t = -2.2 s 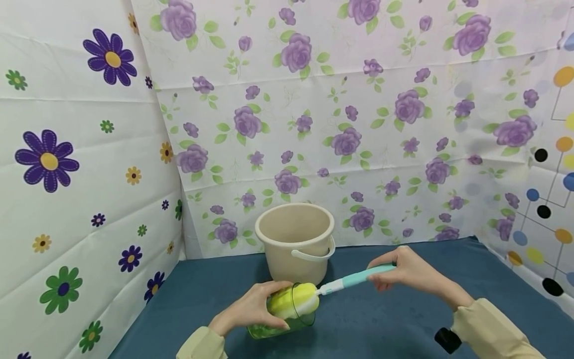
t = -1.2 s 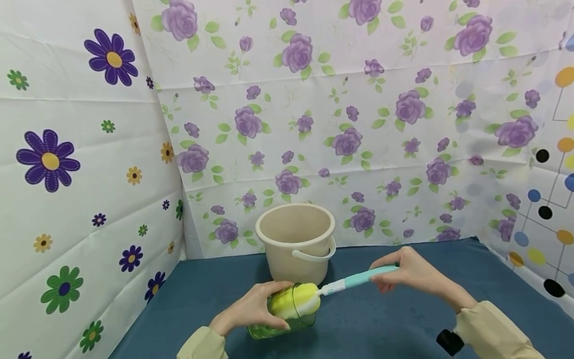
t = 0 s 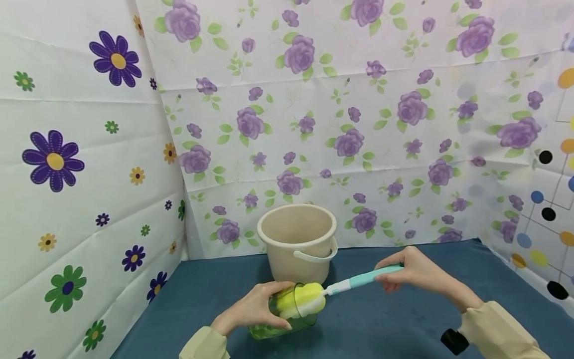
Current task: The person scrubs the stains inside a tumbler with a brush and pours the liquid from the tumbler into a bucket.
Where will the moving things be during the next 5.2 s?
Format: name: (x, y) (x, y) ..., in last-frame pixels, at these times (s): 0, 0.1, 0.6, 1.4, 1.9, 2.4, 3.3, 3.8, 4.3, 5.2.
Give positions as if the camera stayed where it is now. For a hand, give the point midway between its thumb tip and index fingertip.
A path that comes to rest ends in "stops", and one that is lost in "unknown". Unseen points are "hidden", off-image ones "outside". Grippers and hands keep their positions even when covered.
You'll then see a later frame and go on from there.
yellow sponge brush with teal handle: (338, 287) (338, 288) (328, 295) (318, 298) (318, 299) (320, 301) (326, 295) (327, 296) (331, 288) (332, 286)
right hand: (370, 272) (370, 273) (357, 281) (344, 288) (345, 287) (349, 289) (356, 281) (358, 281) (361, 272) (363, 269)

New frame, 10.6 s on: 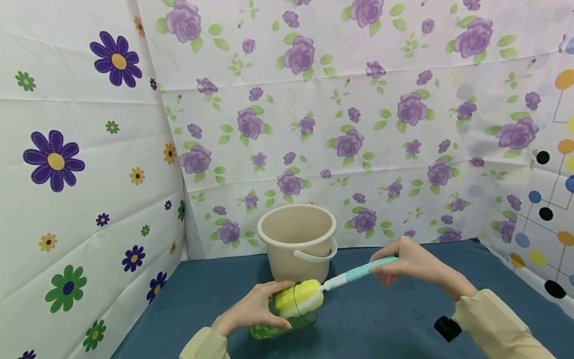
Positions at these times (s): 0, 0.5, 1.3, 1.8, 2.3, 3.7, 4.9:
yellow sponge brush with teal handle: (335, 282) (339, 290) (327, 292) (322, 297) stops
right hand: (366, 264) (369, 271) (358, 277) (352, 284) stops

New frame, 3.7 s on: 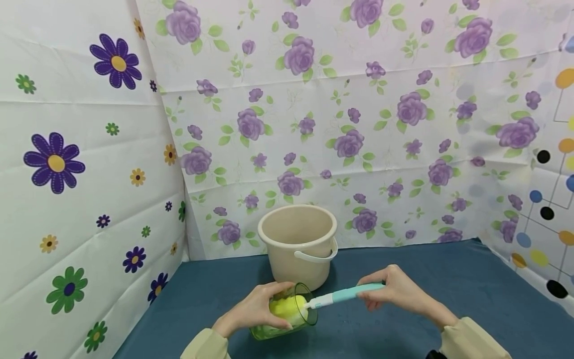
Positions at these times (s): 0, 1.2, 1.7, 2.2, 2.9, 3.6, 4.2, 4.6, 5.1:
yellow sponge brush with teal handle: (323, 300) (323, 298) (322, 302) (326, 298) (327, 293) (327, 297) (332, 296) (328, 294) (334, 292)
right hand: (352, 289) (351, 289) (351, 291) (355, 287) (357, 282) (358, 283) (362, 281) (359, 280) (364, 279)

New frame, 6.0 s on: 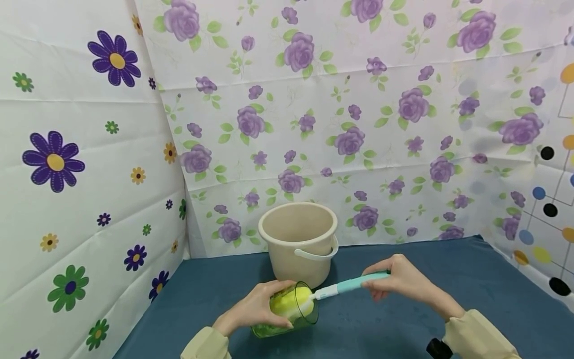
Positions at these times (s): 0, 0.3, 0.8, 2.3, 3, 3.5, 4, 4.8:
yellow sponge brush with teal handle: (327, 291) (328, 296) (324, 292) (336, 290) (335, 284) (339, 291) (332, 286) (330, 295)
right hand: (358, 279) (357, 284) (353, 281) (366, 276) (366, 270) (371, 274) (364, 270) (360, 278)

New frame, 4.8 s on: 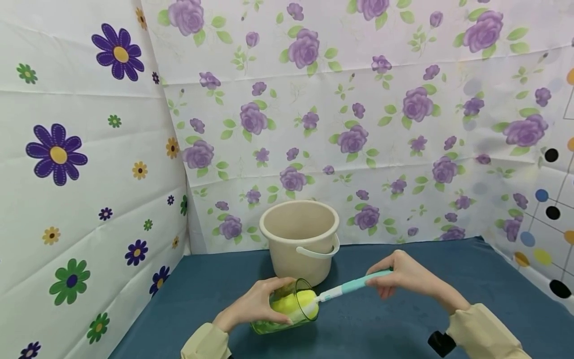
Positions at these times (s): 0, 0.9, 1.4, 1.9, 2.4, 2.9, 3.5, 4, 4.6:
yellow sponge brush with teal handle: (331, 293) (324, 294) (321, 291) (327, 292) (325, 289) (332, 290) (333, 284) (340, 284) (337, 279)
right hand: (362, 276) (351, 280) (350, 279) (356, 280) (355, 276) (363, 275) (365, 269) (371, 269) (369, 263)

